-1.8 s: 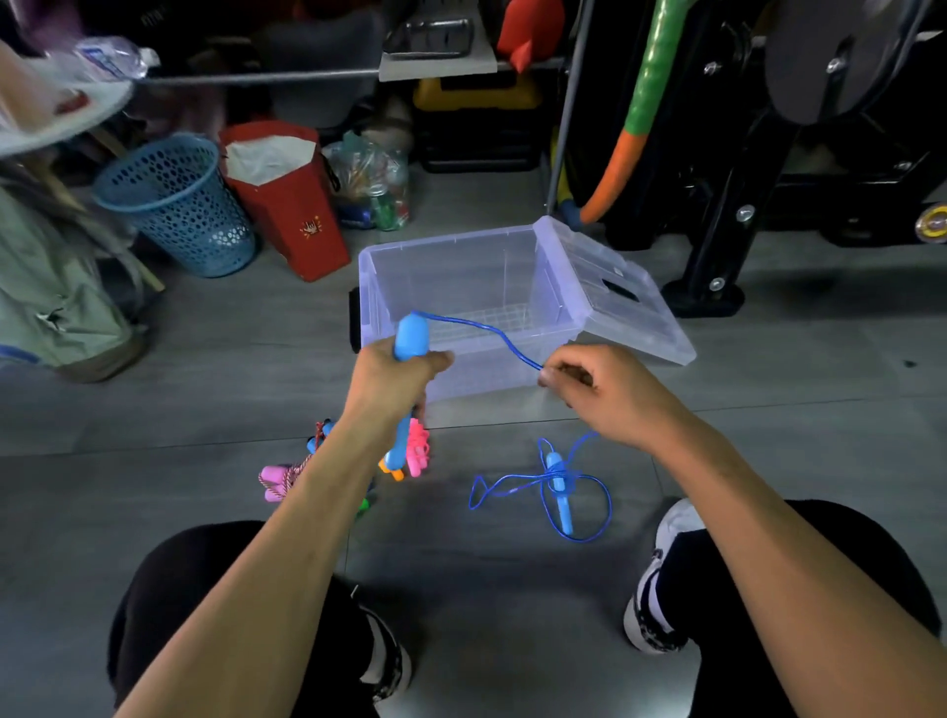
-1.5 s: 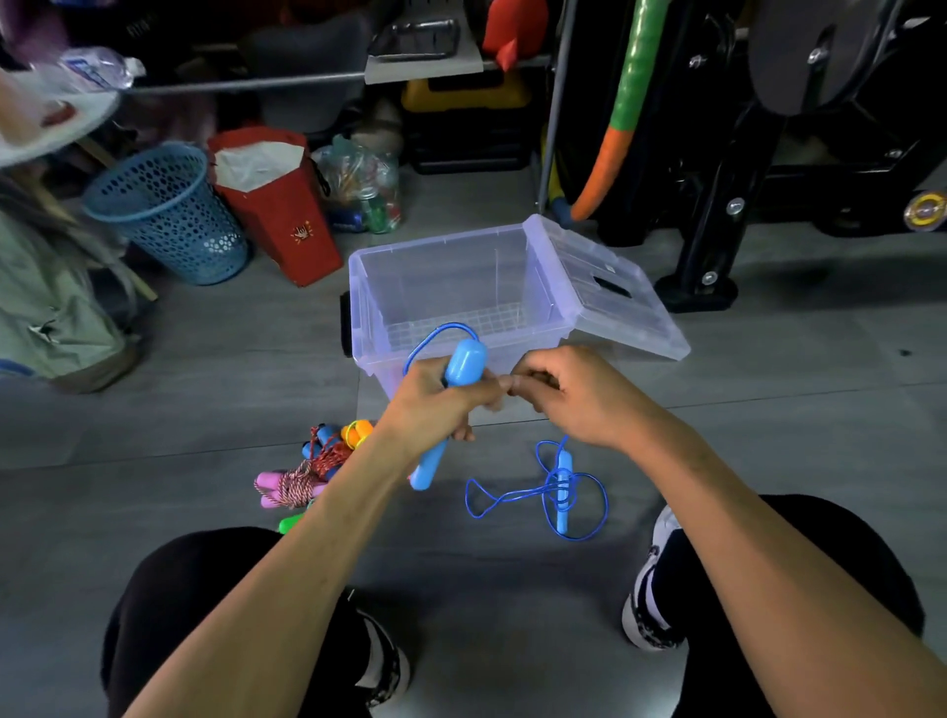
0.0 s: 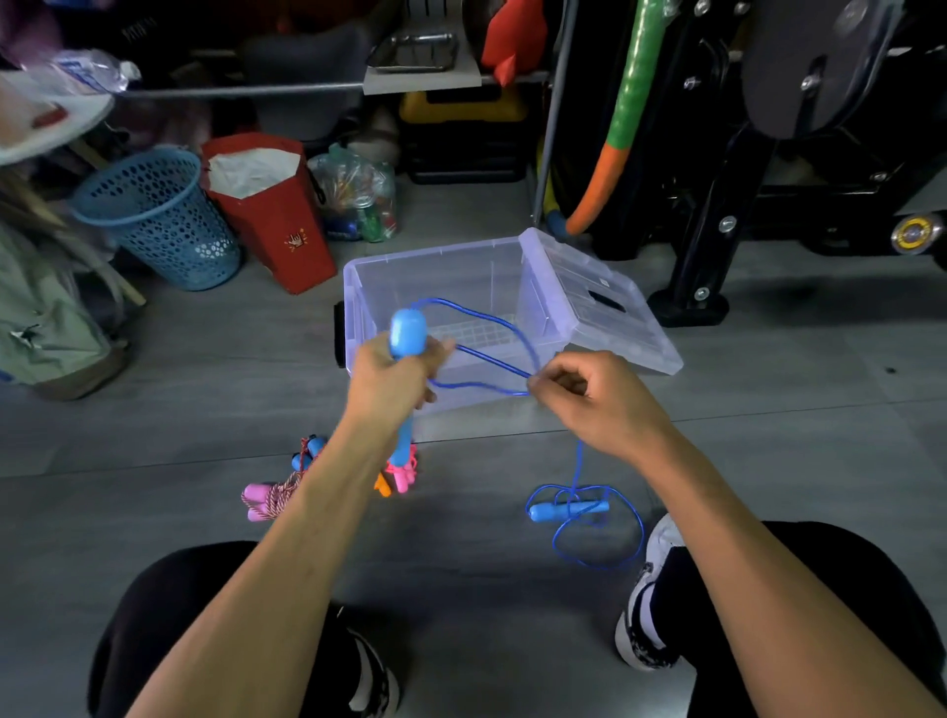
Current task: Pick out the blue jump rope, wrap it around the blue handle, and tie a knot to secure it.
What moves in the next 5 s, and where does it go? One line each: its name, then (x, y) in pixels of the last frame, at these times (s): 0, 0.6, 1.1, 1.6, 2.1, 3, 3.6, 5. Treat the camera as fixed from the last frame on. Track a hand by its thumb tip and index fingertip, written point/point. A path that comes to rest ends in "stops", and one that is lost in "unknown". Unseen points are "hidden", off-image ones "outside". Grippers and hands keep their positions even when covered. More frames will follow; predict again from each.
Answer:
blue jump rope with light blue handles: (481, 400) (479, 411) (512, 437) (516, 458) (495, 432) (498, 444) (496, 450) (488, 452)
left hand: (446, 339)/(434, 355) (445, 337)/(433, 356) (521, 392)/(521, 395) (495, 397)/(487, 395) (449, 382)/(440, 380) (486, 360)/(477, 369) (480, 404)/(470, 405) (500, 373)/(483, 398)
right hand: (530, 381)/(535, 397) (541, 386)/(554, 406) (530, 386)/(536, 410) (545, 409)/(553, 432) (569, 395)/(566, 421) (559, 401)/(558, 425) (584, 404)/(582, 422) (540, 413)/(547, 426)

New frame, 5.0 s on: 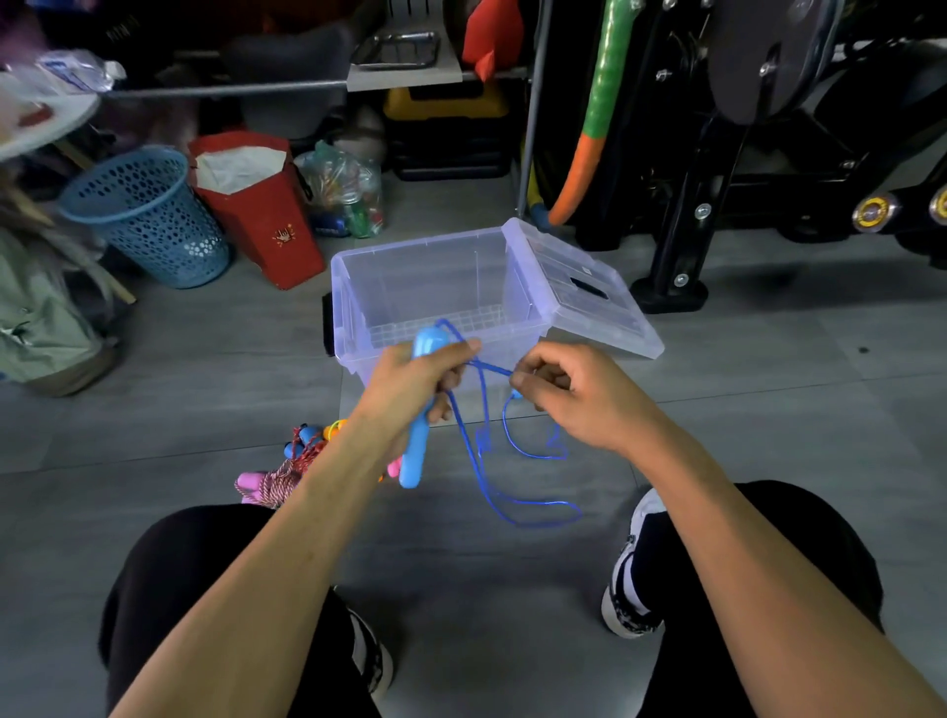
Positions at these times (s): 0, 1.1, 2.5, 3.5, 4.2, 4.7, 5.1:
blue jump rope with light blue handles: (466, 415) (487, 436) (456, 404) (467, 448) (490, 426) (483, 430) (479, 438)
left hand: (476, 341)/(460, 364) (508, 364)/(496, 391) (419, 335)/(415, 342) (451, 406)/(447, 385) (488, 379)/(495, 357) (499, 396)/(492, 414) (494, 384)/(495, 401)
right hand: (514, 378)/(521, 389) (506, 371)/(515, 392) (562, 373)/(562, 390) (542, 382)/(547, 401) (534, 362)/(541, 387) (509, 351)/(514, 378) (512, 345)/(536, 382)

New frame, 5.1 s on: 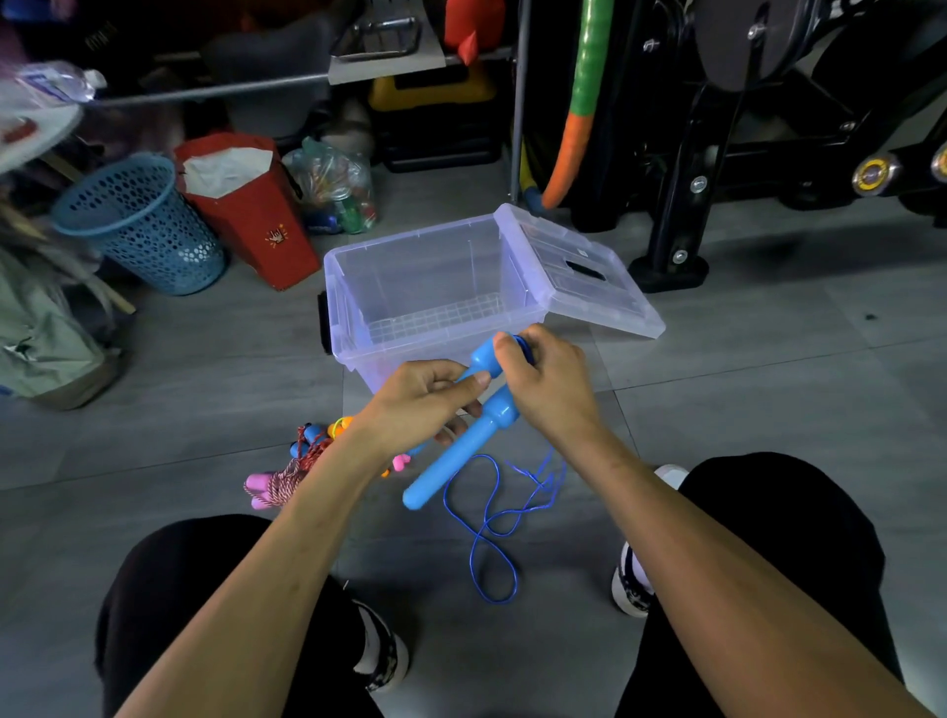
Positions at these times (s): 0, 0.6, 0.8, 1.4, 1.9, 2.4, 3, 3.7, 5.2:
blue jump rope with light blue handles: (473, 429) (483, 397) (491, 392) (492, 389) (465, 393) (440, 359) (424, 348) (449, 393) (472, 440)
left hand: (486, 374)/(488, 391) (455, 359)/(463, 362) (453, 342)/(451, 398) (463, 331)/(426, 389) (408, 375)/(397, 404) (399, 370)/(403, 395) (401, 369)/(401, 388) (427, 374)/(403, 417) (450, 398)/(409, 427)
right hand: (502, 333)/(528, 370) (519, 326)/(529, 365) (534, 321)/(538, 355) (534, 323)/(528, 370) (530, 360)/(528, 362) (511, 323)/(502, 360) (498, 367)/(508, 385) (469, 406)/(485, 329) (494, 420)/(506, 430)

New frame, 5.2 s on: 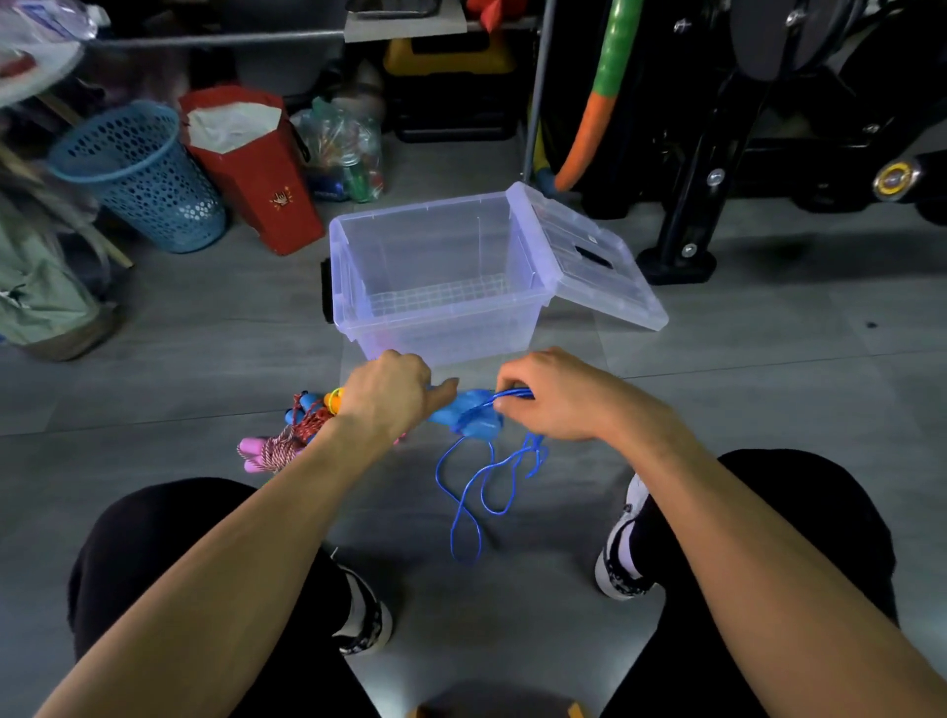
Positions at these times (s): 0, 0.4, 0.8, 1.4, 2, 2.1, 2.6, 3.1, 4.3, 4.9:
blue jump rope with light blue handles: (473, 417) (457, 363) (451, 367) (468, 367) (457, 366) (467, 399) (446, 280) (488, 390) (496, 343) (489, 374)
left hand: (454, 374)/(411, 400) (433, 332)/(409, 383) (417, 331)/(389, 380) (444, 324)/(411, 369) (437, 333)/(399, 357) (462, 360)/(417, 370) (404, 265)/(419, 321) (451, 376)/(459, 367) (459, 348)/(480, 329) (444, 365)/(461, 356)
right hand: (497, 399)/(509, 409) (504, 350)/(506, 380) (482, 395)/(504, 408) (502, 352)/(544, 378) (490, 396)/(513, 416) (513, 378)/(537, 395) (501, 379)/(498, 404) (549, 331)/(546, 335) (542, 363)/(539, 379) (532, 358)/(552, 374)

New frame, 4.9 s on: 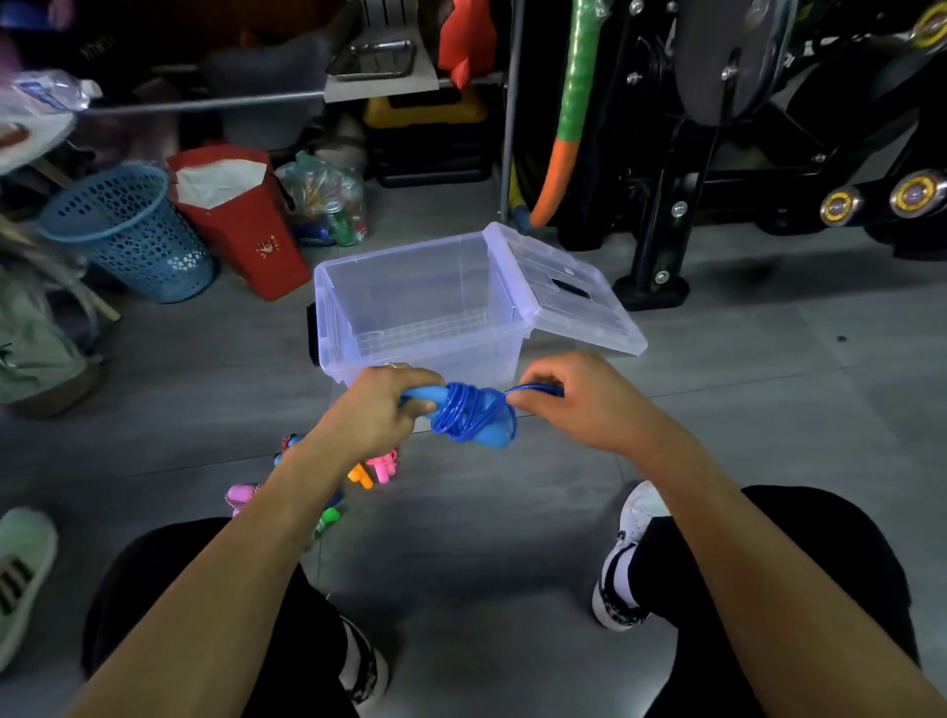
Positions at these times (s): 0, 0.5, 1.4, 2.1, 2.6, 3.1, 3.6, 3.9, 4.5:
blue jump rope with light blue handles: (468, 412) (483, 410) (450, 369) (478, 370) (437, 367) (448, 340) (482, 327) (466, 332) (476, 349)
left hand: (425, 404)/(441, 395) (444, 417)/(474, 393) (420, 379)/(430, 379) (461, 395)/(457, 383) (417, 396)/(415, 369) (433, 382)/(420, 352) (461, 374)/(448, 333) (452, 374)/(437, 332) (458, 378)/(453, 347)
right hand: (507, 394)/(527, 408) (534, 405)/(520, 400) (490, 385)/(524, 413) (507, 347)/(521, 366) (464, 348)/(469, 346) (482, 310)/(507, 296) (524, 310)/(522, 303) (506, 327)/(502, 319) (499, 366)/(506, 344)

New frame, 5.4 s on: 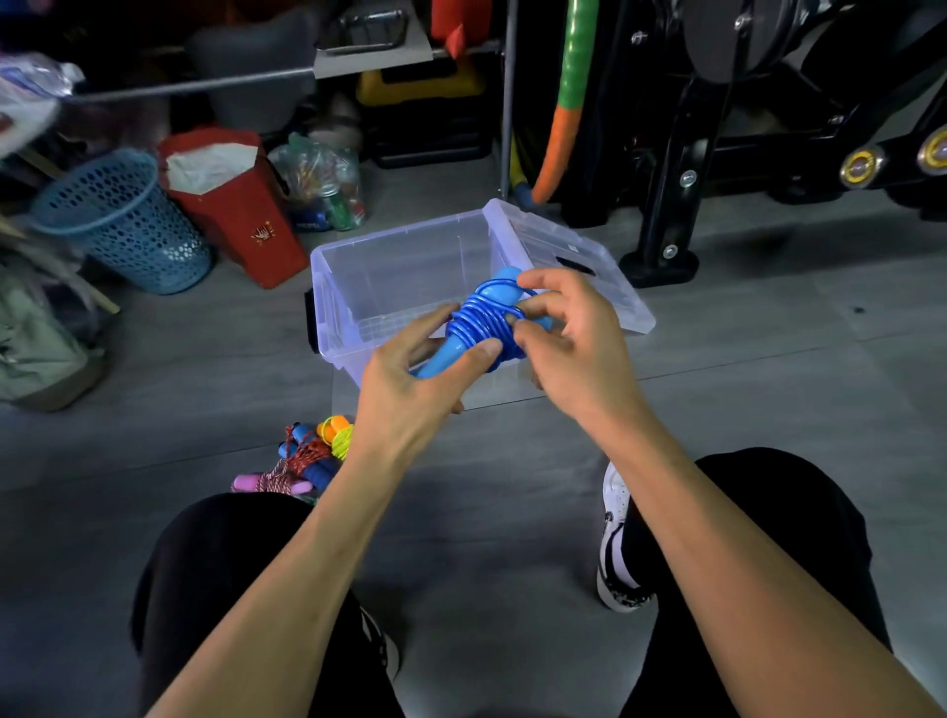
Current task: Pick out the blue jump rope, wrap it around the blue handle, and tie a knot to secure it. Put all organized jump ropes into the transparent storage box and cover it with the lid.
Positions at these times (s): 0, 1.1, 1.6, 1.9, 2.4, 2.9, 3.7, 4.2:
blue jump rope with light blue handles: (482, 324) (477, 340) (456, 345) (451, 351) (442, 395) (323, 464) (281, 438) (284, 440)
left hand: (488, 339)/(465, 305) (472, 333)/(473, 336) (456, 333)/(464, 355) (450, 340)/(455, 362) (455, 415)/(446, 405) (340, 484)/(334, 479) (291, 453)/(294, 447) (293, 454)/(298, 450)
right hand: (518, 319)/(520, 283) (498, 340)/(497, 330) (480, 347)/(492, 348) (479, 361)/(490, 363) (468, 379)/(475, 382) (386, 446)/(395, 440) (369, 442)/(388, 417) (375, 439)/(378, 433)

